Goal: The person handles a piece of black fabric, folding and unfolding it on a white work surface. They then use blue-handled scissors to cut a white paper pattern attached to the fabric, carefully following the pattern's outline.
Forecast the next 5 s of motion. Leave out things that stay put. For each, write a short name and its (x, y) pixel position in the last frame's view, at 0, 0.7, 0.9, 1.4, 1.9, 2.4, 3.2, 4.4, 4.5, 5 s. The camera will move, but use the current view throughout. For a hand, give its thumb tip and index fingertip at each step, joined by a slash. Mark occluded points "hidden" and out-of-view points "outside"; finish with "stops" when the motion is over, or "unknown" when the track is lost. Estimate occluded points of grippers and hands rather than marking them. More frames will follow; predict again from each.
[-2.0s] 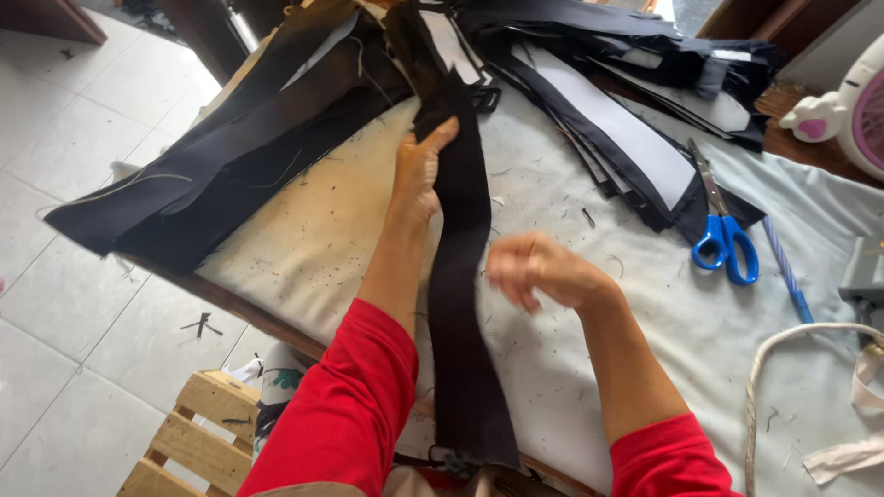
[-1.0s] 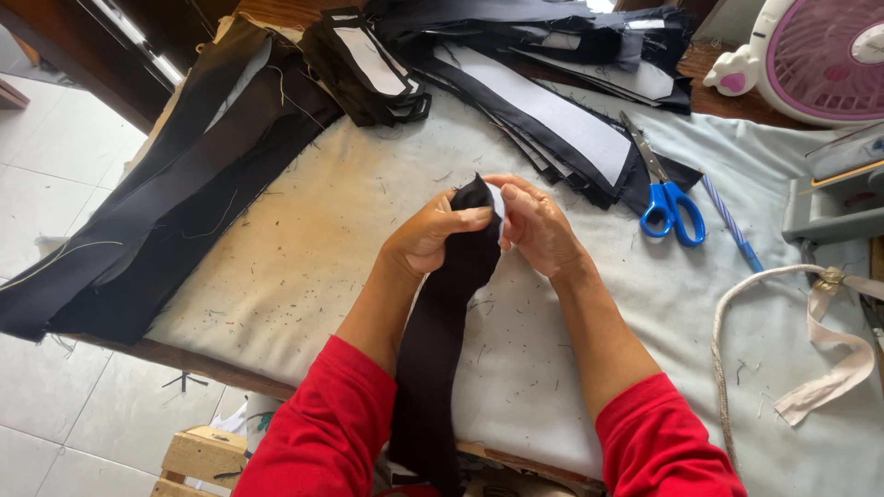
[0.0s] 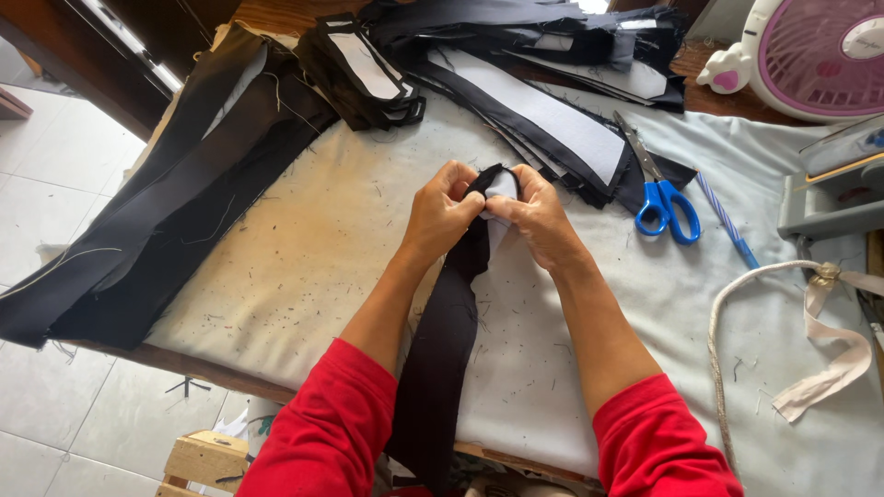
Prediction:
black fabric collar strip with white lining: (446, 318) (447, 312) (449, 312) (449, 310) (470, 321) (484, 322) (493, 319) (477, 308) stops
left hand: (481, 201)/(480, 188) (467, 192)/(459, 180) (468, 187)/(462, 176) (469, 186)/(472, 165) (507, 209)/(517, 172) (515, 215)/(511, 219) (509, 184)/(511, 178) (523, 236)/(490, 165) (497, 184)/(493, 168) (474, 176)/(455, 176)
right hand: (481, 206)/(495, 189) (469, 205)/(482, 187) (466, 209)/(479, 179) (483, 194)/(499, 195) (510, 194)/(523, 186) (537, 195)/(542, 186) (524, 179)/(524, 177) (495, 190)/(491, 188) (492, 201)/(490, 191) (487, 167)/(475, 181)

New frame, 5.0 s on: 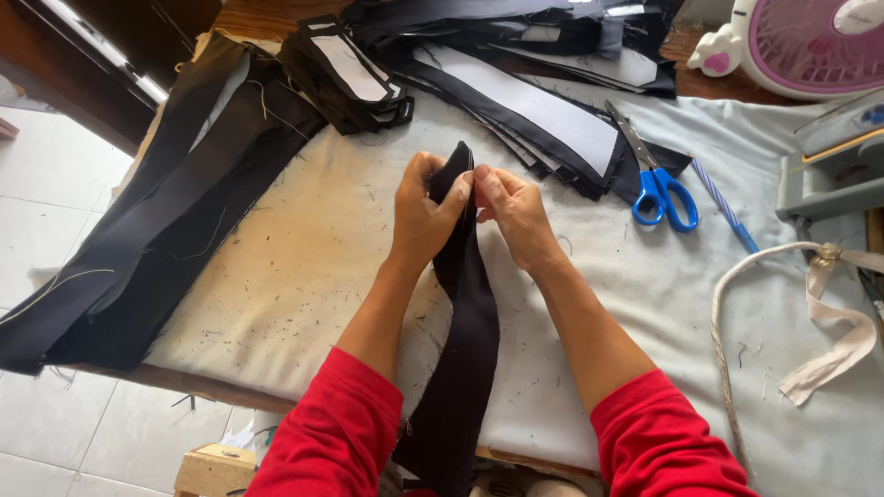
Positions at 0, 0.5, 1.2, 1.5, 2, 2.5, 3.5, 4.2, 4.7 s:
black fabric collar strip with white lining: (474, 315) (478, 318) (467, 309) (466, 309) (469, 317) (476, 322) (450, 195) (389, 113) (415, 162)
left hand: (466, 177)/(447, 178) (486, 198)/(483, 191) (490, 190)/(495, 160) (477, 190)/(481, 181) (491, 188)/(492, 195) (447, 166)/(449, 182) (387, 142)/(420, 148) (458, 180)/(447, 176) (466, 203)/(462, 198)
right hand: (478, 167)/(467, 182) (503, 175)/(484, 179) (498, 177)/(486, 178) (523, 173)/(518, 178) (552, 160)/(561, 172) (478, 183)/(474, 193) (483, 189)/(478, 184) (464, 212)/(458, 213) (500, 178)/(500, 184)

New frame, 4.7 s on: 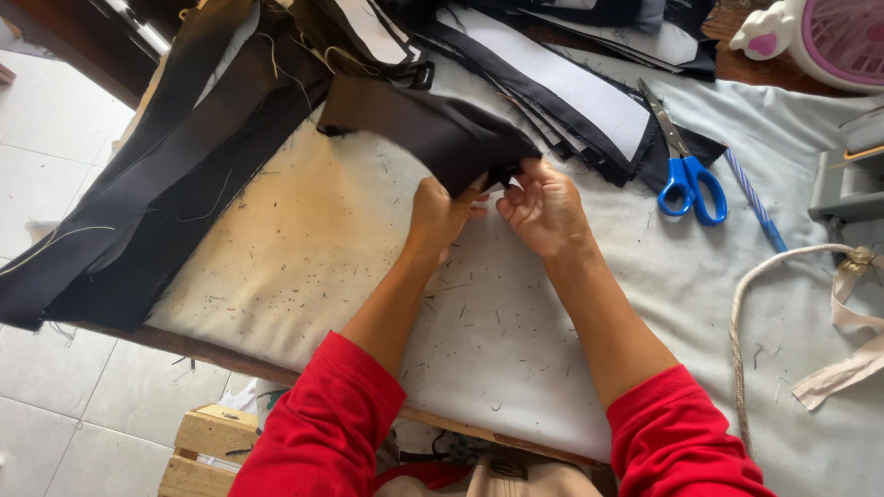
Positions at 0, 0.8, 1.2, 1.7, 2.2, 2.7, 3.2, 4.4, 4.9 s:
black fabric collar strip with white lining: (435, 131) (431, 76) (378, 199) (383, 280) (504, 194) (423, 125) (459, 158) (441, 149) (464, 210)
left hand: (487, 179)/(482, 173) (477, 149)/(482, 163) (464, 158)/(466, 166) (507, 181)/(505, 191) (515, 196)/(515, 219) (458, 145)/(453, 169) (490, 167)/(419, 104) (478, 158)/(479, 152) (465, 151)/(468, 158)
right hand: (524, 155)/(522, 161) (512, 145)/(510, 156) (505, 169)/(504, 169) (482, 188)/(472, 153) (508, 170)/(512, 168) (486, 152)/(504, 158) (536, 177)/(516, 169) (486, 175)/(492, 169) (493, 210)/(485, 177)

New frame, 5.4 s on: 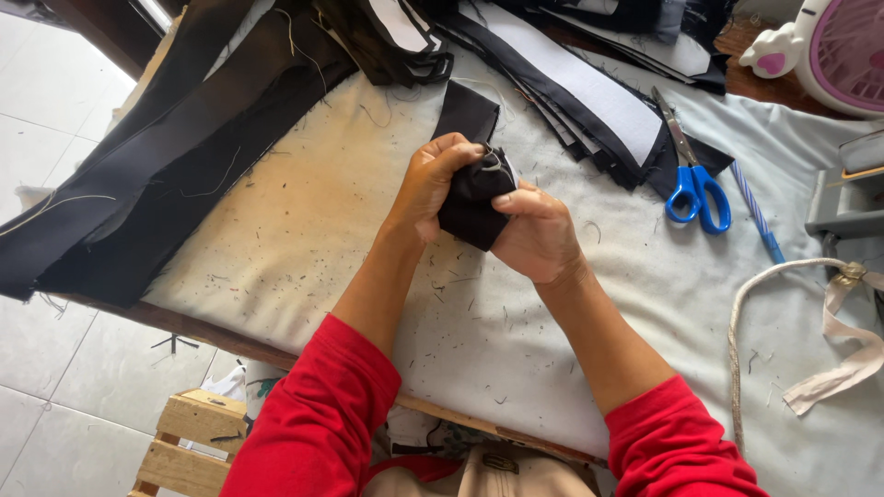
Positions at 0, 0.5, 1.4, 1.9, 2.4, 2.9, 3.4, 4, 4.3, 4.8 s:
black fabric collar strip with white lining: (472, 207) (467, 211) (490, 171) (496, 180) (504, 188) (503, 182) (485, 206) (483, 225) (482, 234) (481, 240)
left hand: (479, 148)/(469, 159) (497, 161)/(474, 178) (510, 159)/(504, 139) (499, 152)/(496, 133) (483, 129)/(503, 142) (478, 130)/(486, 148) (515, 144)/(505, 136) (512, 196)/(521, 159) (522, 198)/(520, 190) (528, 218)/(522, 214)
right hand: (496, 207)/(484, 181) (485, 251)/(470, 233) (525, 160)/(535, 140) (553, 130)/(547, 135) (535, 134)/(531, 141) (537, 139)/(518, 145) (538, 135)/(532, 141) (553, 145)/(536, 159) (578, 133)/(574, 151) (607, 127)/(621, 151)

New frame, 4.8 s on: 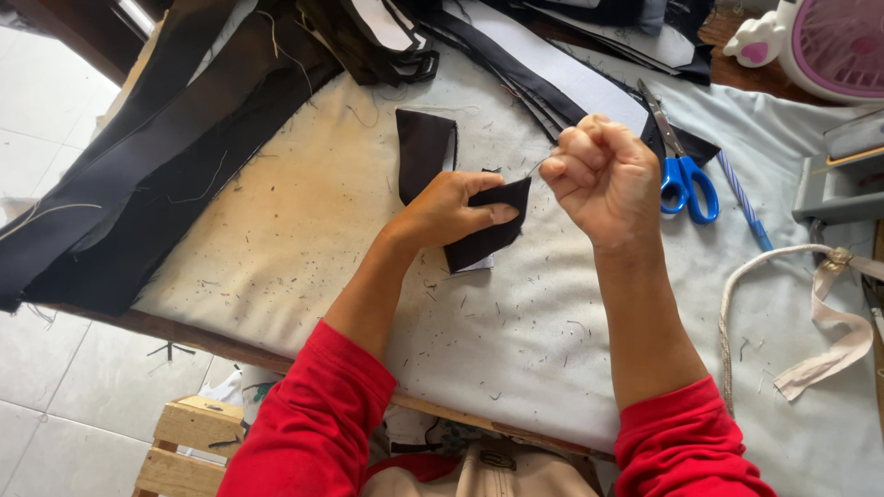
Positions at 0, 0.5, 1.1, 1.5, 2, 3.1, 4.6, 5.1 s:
black fabric collar strip with white lining: (470, 237) (425, 189) (468, 214) (442, 291) (439, 271) (433, 233) (441, 209) (437, 219)
left hand: (515, 215)/(510, 211) (373, 93)/(394, 98) (279, 94)/(298, 95) (512, 232)/(492, 247) (458, 202)/(467, 190) (475, 177)/(496, 157) (506, 139)/(503, 150) (518, 119)/(534, 118)
right hand: (591, 122)/(605, 145) (450, 277)/(443, 272) (604, 106)/(566, 123) (497, 200)/(495, 216) (514, 146)/(509, 159) (561, 127)/(556, 135) (573, 119)/(559, 131) (578, 131)/(572, 131)

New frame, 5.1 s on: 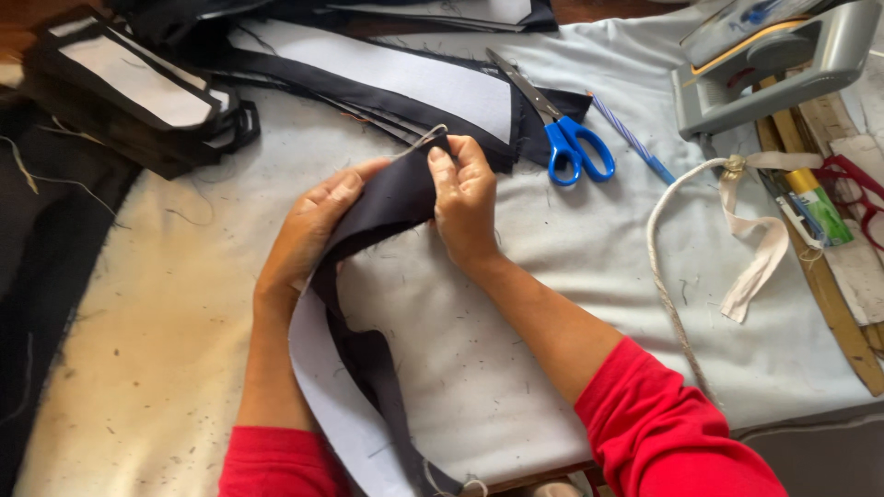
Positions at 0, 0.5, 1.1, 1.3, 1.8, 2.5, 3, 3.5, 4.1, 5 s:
black fabric collar strip with white lining: (325, 318) (328, 355) (324, 354) (326, 357) (333, 347) (299, 204) (373, 281) (396, 275) (387, 271) (370, 218)
left hand: (361, 176)/(382, 160) (381, 218)/(387, 179) (397, 235)/(397, 191) (398, 232)/(403, 193) (394, 238)/(402, 195) (71, 239)/(82, 198) (209, 190)/(266, 233) (269, 223)/(244, 240) (214, 216)/(225, 246) (431, 293)/(432, 329)
right hand: (439, 149)/(433, 149) (442, 145)/(428, 164) (442, 146)/(424, 160) (444, 147)/(426, 158) (466, 123)/(463, 138) (498, 127)/(504, 106) (583, 314)/(613, 359) (504, 341)/(508, 324) (587, 311)/(589, 283) (529, 324)/(531, 321)

